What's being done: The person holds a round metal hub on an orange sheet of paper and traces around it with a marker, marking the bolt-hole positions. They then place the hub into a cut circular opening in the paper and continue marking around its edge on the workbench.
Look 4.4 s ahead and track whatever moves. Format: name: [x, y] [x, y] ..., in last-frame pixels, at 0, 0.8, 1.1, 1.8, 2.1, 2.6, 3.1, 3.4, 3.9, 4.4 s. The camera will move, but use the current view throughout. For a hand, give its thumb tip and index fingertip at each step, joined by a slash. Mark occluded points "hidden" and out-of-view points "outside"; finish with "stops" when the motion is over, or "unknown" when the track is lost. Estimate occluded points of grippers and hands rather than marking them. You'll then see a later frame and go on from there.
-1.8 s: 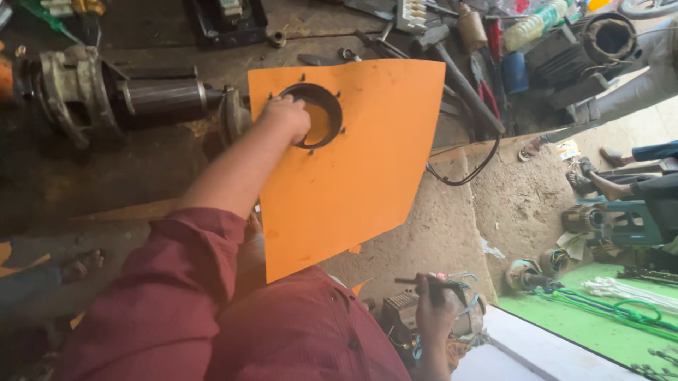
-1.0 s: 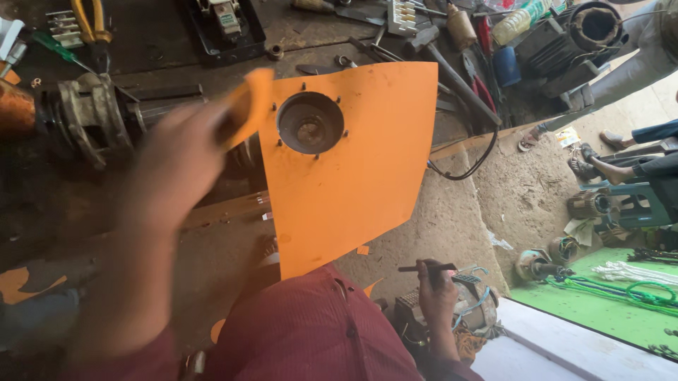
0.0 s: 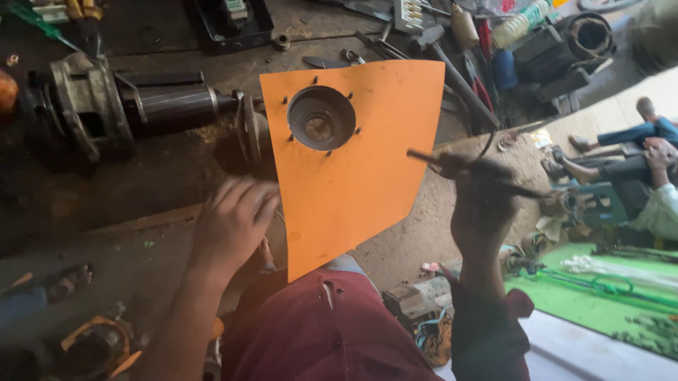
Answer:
dark metal rod tool: [477, 174] [411, 93] [392, 93] [395, 82] [392, 88] [403, 93] [417, 90] [399, 86] [392, 108] [396, 130]
left hand: [272, 202]/[271, 194] [336, 151]/[331, 83] [331, 150]/[325, 86] [332, 150]/[325, 88] [330, 149]/[324, 87] stops
right hand: [453, 174]/[459, 167] [404, 90]/[398, 88] [383, 95]/[387, 89] [385, 80]/[385, 77] [393, 86]/[386, 85] [391, 100]/[390, 94] [395, 96]/[394, 94] [380, 96]/[377, 90] [384, 109]/[383, 105] [379, 131]/[380, 126]

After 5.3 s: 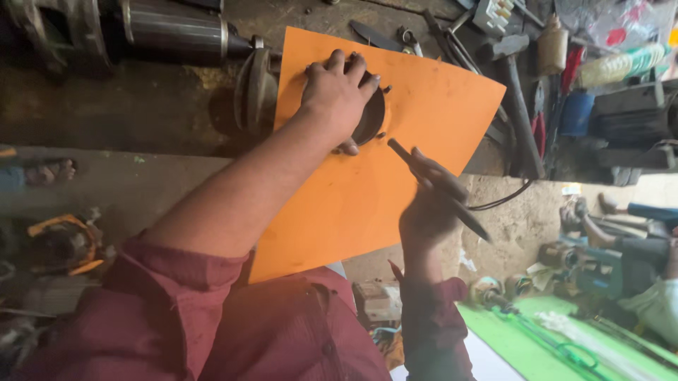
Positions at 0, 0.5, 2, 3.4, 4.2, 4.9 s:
dark metal rod tool: [439, 188] [431, 203] [421, 181] [395, 198] [394, 216] [385, 193]
left hand: [342, 155]/[370, 76] [346, 156]/[372, 79] [339, 153]/[374, 75] [320, 142]/[377, 77] [319, 147]/[377, 80] [317, 151]/[373, 81]
right hand: [426, 179]/[433, 170] [412, 181]/[420, 181] [420, 175]/[424, 171] [380, 185]/[383, 177] [366, 177]/[374, 174] [370, 178]/[377, 173]

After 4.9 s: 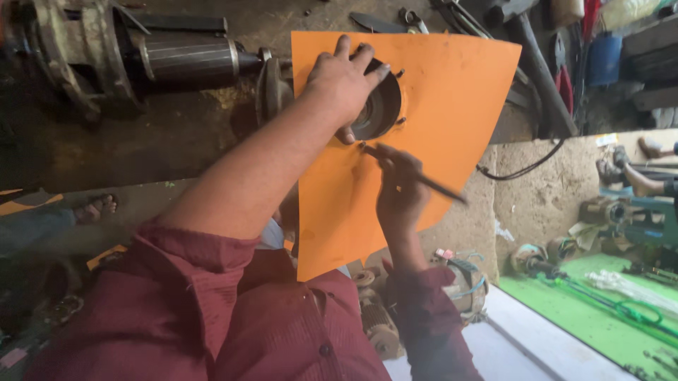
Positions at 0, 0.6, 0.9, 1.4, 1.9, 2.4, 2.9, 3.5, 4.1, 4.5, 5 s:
dark metal rod tool: [415, 176] [423, 231] [420, 231] [380, 221] [374, 214] [379, 210] [356, 197] [387, 201] [373, 214] [369, 210] [376, 215]
left hand: [339, 145]/[384, 64] [344, 152]/[387, 69] [345, 145]/[388, 77] [330, 148]/[333, 147] [320, 155]/[335, 145] [323, 151]/[334, 143] [322, 151]/[338, 142] [317, 150]/[332, 142] [299, 158]/[318, 144] [308, 159]/[323, 134] [308, 149]/[322, 132]
right hand: [398, 163]/[404, 158] [395, 192]/[399, 186] [392, 195]/[410, 194] [366, 195]/[374, 190] [358, 187]/[368, 184] [363, 182]/[366, 174] [348, 179]/[358, 178] [371, 183]/[381, 182] [354, 183]/[358, 176] [347, 177]/[354, 174] [357, 176]/[362, 173]

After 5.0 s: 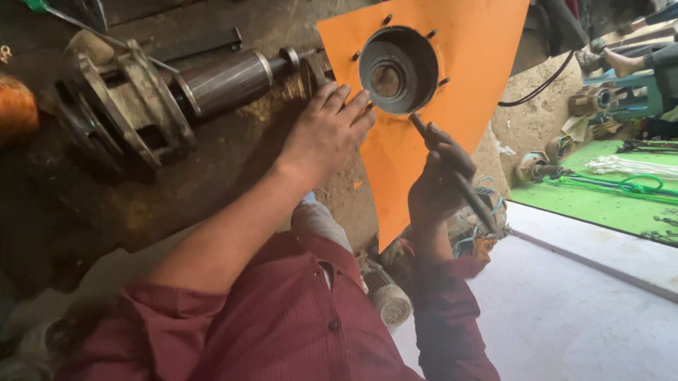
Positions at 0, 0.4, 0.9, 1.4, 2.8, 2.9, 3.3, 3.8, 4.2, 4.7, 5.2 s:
dark metal rod tool: [454, 175] [428, 161] [428, 165] [440, 185] [461, 180] [437, 159] [459, 154] [411, 156] [429, 185] [433, 175] [423, 171]
left hand: [361, 132]/[369, 112] [356, 124]/[363, 107] [351, 121]/[363, 103] [356, 121]/[367, 103] [358, 121]/[367, 103] [355, 125]/[365, 106] [349, 114]/[351, 90] [357, 127]/[359, 97] [355, 127]/[359, 96] stops
right hand: [424, 145]/[430, 141] [403, 142]/[409, 141] [399, 138]/[406, 133] [409, 145]/[414, 138] [428, 145]/[434, 139] [421, 143]/[428, 137] [448, 152]/[453, 146] [402, 149]/[406, 151] [410, 165]/[414, 158] [419, 154]/[423, 151] [411, 152]/[421, 152]

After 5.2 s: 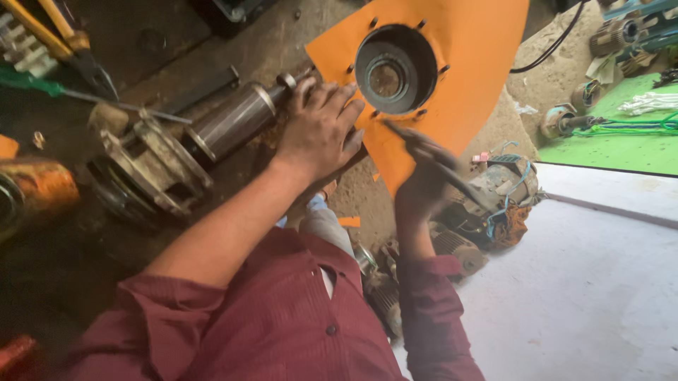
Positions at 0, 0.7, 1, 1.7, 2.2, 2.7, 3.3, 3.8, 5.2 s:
dark metal rod tool: [440, 165] [446, 163] [404, 163] [404, 107] [401, 74] [376, 62] [357, 27] [348, 15] outside
left hand: [358, 134]/[357, 100] [358, 140]/[353, 106] [355, 146]/[349, 112] [352, 144]/[357, 124] [356, 142]/[358, 117] [354, 138]/[352, 114] [354, 135]/[348, 110] [358, 138]/[351, 110] [360, 142]/[355, 110]
right hand: [423, 149]/[434, 146] [421, 144]/[428, 143] [391, 149]/[399, 147] [375, 105]/[373, 100] [373, 83]/[371, 74] [365, 75]/[362, 68] [351, 57]/[343, 54] [339, 41]/[338, 28] [345, 3]/outside

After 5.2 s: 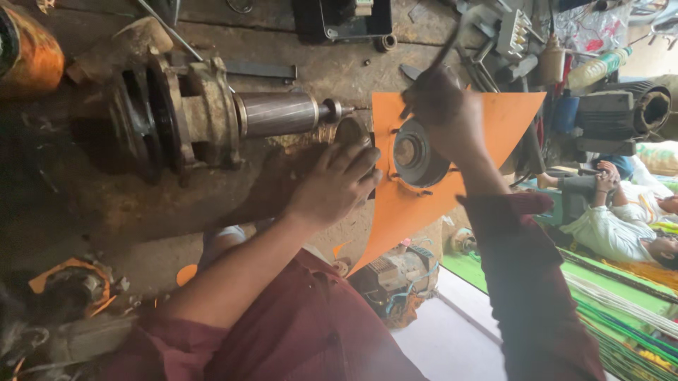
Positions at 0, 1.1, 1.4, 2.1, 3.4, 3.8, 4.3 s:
dark metal rod tool: [435, 66] [418, 91] [426, 90] [481, 98] [438, 65] [461, 63] [451, 72]
left hand: [364, 198]/[376, 172] [392, 176]/[386, 148] [393, 175]/[391, 142] [392, 176]/[397, 144] [395, 170]/[392, 138] stops
right hand: [418, 96]/[417, 89] [413, 107]/[413, 100] [414, 109]/[414, 94] [479, 92]/[485, 88] [433, 74]/[437, 74] [436, 78]/[442, 66] [439, 78]/[442, 74]

